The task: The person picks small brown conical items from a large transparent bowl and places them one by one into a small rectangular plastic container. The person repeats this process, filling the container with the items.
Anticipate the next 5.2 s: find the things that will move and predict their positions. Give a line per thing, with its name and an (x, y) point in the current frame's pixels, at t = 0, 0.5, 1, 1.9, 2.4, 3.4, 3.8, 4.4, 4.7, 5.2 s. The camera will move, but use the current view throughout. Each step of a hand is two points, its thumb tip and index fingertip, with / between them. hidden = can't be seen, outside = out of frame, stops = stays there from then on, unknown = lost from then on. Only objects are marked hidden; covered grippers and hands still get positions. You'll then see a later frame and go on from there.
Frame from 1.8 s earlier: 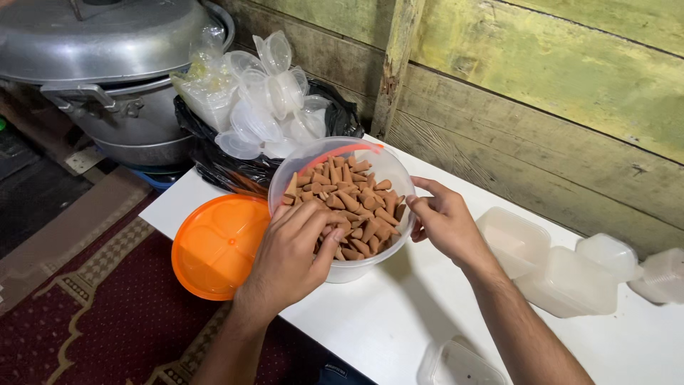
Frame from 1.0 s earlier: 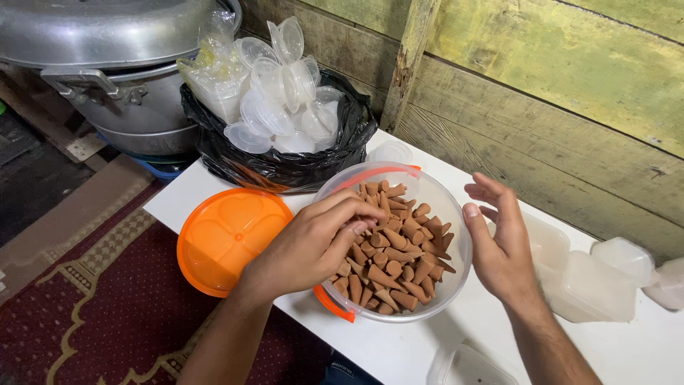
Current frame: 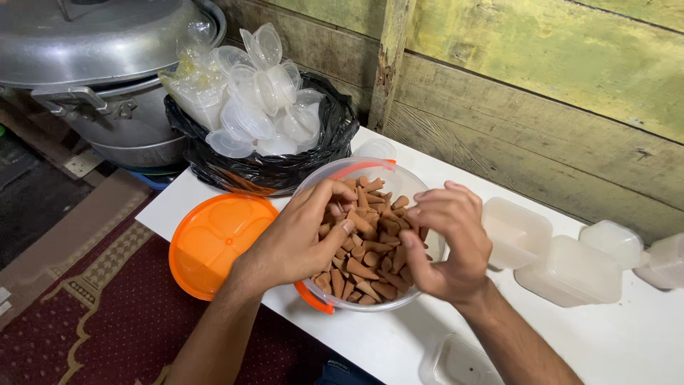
small brown cone: (360, 222) (495, 329) (506, 373) hidden hidden hidden hidden hidden (448, 354) (448, 354)
left hand: (343, 224)/(352, 198) (477, 333)/(483, 285) (471, 376)/(479, 355) outside/(458, 321) outside/(458, 322) outside/(458, 323) outside/(457, 322) outside/(458, 324) outside/(460, 341) (369, 323)/(376, 299)
right hand: (399, 234)/(407, 219) (503, 329)/(521, 339) (512, 378)/(509, 368) (466, 360)/(461, 357) (463, 357)/(459, 354) (459, 360)/(457, 353) (460, 359)/(460, 357) (464, 356)/(463, 358) (481, 352)/(489, 348) (444, 235)/(433, 228)

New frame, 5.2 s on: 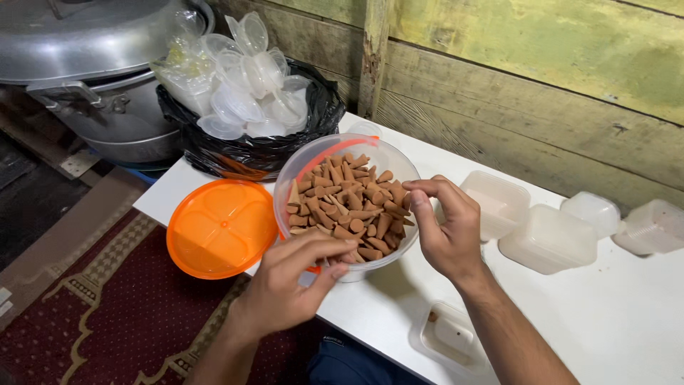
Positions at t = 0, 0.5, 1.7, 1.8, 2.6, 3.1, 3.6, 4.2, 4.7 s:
small brown cone: hidden hidden hidden hidden hidden (324, 201) (390, 254) (467, 315) (471, 310)
left hand: (346, 265)/(353, 245) (305, 200)/(318, 189) (333, 226)/(341, 227) (336, 226)/(340, 223) (350, 233)/(345, 216) (324, 220)/(331, 192) (366, 248)/(371, 221) (459, 316)/(452, 312) (437, 367)/(449, 281)
right hand: (416, 192)/(406, 188) (414, 180)/(403, 172) (412, 181)/(402, 175) (411, 181)/(401, 175) (409, 181)/(400, 175) (408, 180)/(399, 174) (431, 195)/(421, 188) (473, 315)/(464, 313) (483, 314)/(476, 307)

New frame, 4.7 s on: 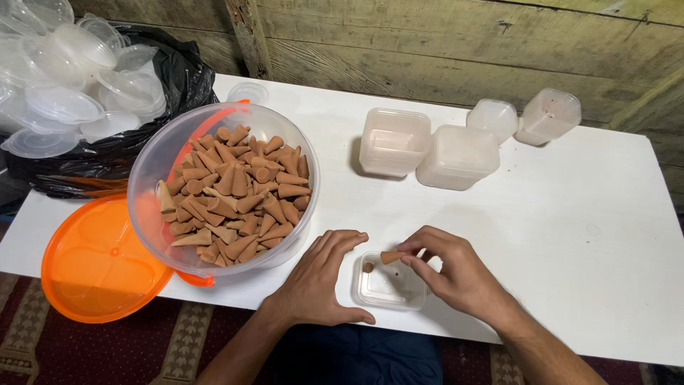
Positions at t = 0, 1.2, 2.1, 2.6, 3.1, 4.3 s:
left hand: (373, 323)/(366, 236) (378, 313)/(369, 237) (378, 314)/(370, 238) (377, 313)/(370, 238) stops
right hand: (404, 257)/(397, 252) (383, 271)/(375, 261) (384, 271)/(376, 262) (383, 269)/(376, 259) (387, 269)/(375, 258) (388, 273)/(374, 264)

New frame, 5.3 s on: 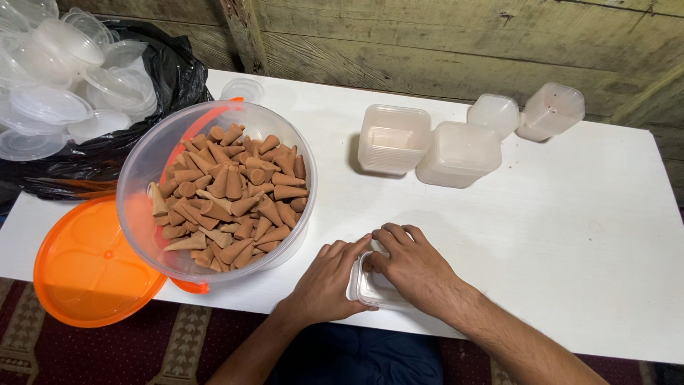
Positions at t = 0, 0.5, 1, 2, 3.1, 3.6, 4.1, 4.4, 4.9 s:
small brown cone: hidden hidden hidden hidden hidden (302, 241) (415, 252) (402, 272) (390, 271)
left hand: (376, 310)/(369, 238) (374, 345)/(361, 240) (185, 248)/(191, 231) (150, 178)/(166, 176) (171, 195)/(150, 177) (286, 251)/(277, 236) (370, 285)/(367, 279) (384, 324)/(371, 248) (382, 319)/(371, 247)
right hand: (384, 271)/(372, 263) (389, 273)/(376, 253) (287, 186)/(280, 172) (288, 177)/(283, 163) (280, 180)/(276, 160) (316, 250)/(314, 243) (427, 261)/(425, 248) (408, 278)/(406, 270) (389, 273)/(392, 269)

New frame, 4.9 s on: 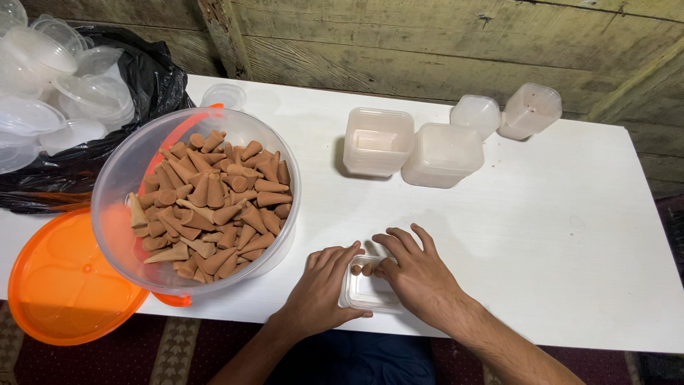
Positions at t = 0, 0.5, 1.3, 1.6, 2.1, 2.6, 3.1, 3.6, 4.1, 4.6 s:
left hand: (372, 320)/(359, 248) (371, 317)/(358, 246) (370, 317)/(357, 245) (371, 318)/(357, 244) (371, 326)/(357, 246) (288, 352)/(291, 298) (90, 205)/(101, 191) (158, 202)/(154, 199) (142, 184)/(131, 180) (141, 198)/(134, 185)
right hand: (378, 273)/(381, 269) (377, 272)/(378, 266) (388, 272)/(380, 269) (389, 270)/(380, 269) (392, 267)/(386, 270) (311, 211)/(306, 200) (245, 178)/(238, 163) stops

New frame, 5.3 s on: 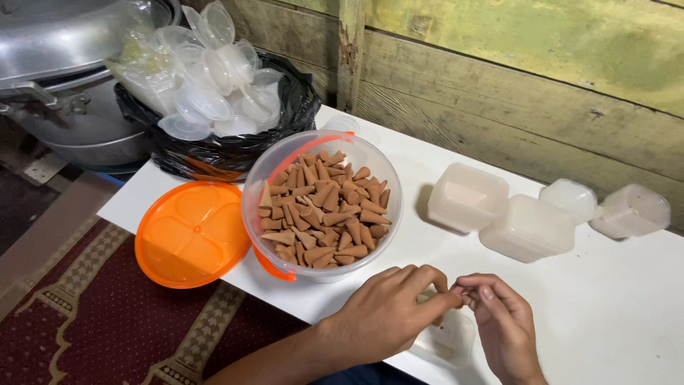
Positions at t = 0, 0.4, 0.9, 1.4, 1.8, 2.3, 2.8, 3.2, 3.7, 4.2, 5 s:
small brown cone: (457, 293) (470, 301) (472, 303) (478, 318) (454, 320) (451, 319) (453, 319) (454, 319) (452, 319) (452, 318) (437, 320)
left hand: (424, 308)/(455, 300) (451, 304)/(465, 287) (448, 306)/(467, 281) (440, 342)/(445, 272) (422, 363)/(432, 283) (420, 362)/(432, 285) (420, 361)/(433, 286) (419, 360)/(432, 286) (421, 359)/(432, 286) (417, 359)/(431, 285) (320, 290)/(324, 272)
right hand: (485, 290)/(459, 284) (470, 317)/(474, 301) (476, 318)/(474, 308) (481, 328)/(484, 324) (457, 325)/(463, 326) (455, 323)/(461, 325) (458, 326)/(462, 322) (465, 322)/(460, 320) (461, 319)/(460, 321) (460, 323)/(460, 320) (371, 223)/(369, 218)

